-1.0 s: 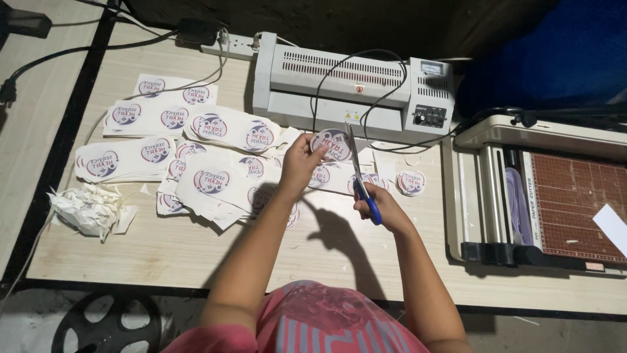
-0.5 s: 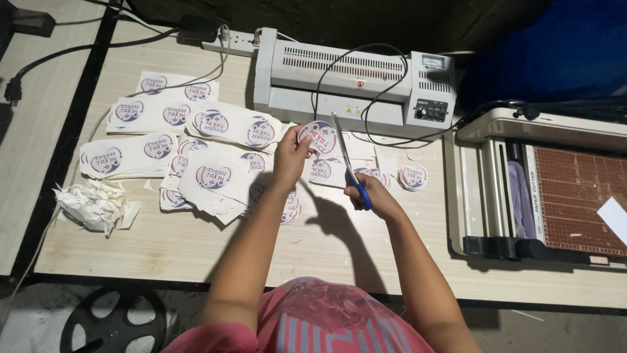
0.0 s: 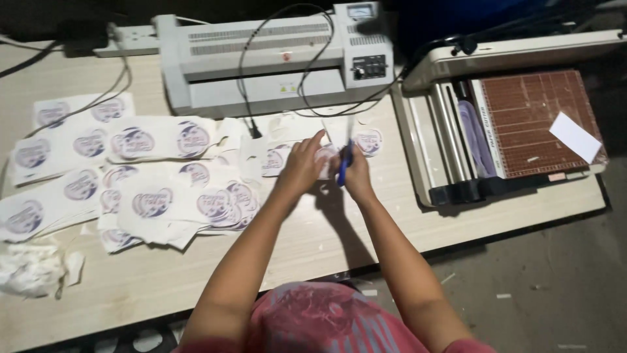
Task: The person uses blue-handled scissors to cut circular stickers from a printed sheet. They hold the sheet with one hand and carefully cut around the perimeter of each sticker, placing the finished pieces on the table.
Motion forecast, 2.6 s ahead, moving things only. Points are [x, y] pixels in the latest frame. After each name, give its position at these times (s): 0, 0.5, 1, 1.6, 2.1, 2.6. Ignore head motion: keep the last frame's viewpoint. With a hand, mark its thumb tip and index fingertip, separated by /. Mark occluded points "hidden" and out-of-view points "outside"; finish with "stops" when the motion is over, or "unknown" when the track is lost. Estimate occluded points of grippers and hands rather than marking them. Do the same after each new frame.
blue-handled scissors: [347, 155] [395, 139] [387, 141] [297, 162] [298, 170] [302, 171]
round cut-out sticker: [327, 160] [375, 146] [370, 148] stops
left hand: [323, 157]/[325, 131] [371, 141]/[377, 132] [348, 152]/[346, 144] [293, 175]/[294, 172] [290, 170]/[288, 172] [276, 165]/[275, 164]
right hand: [333, 157]/[341, 158] [388, 145]/[394, 143] [382, 148]/[391, 141] [307, 172]/[306, 157] [310, 179]/[309, 165] [308, 174]/[311, 168]

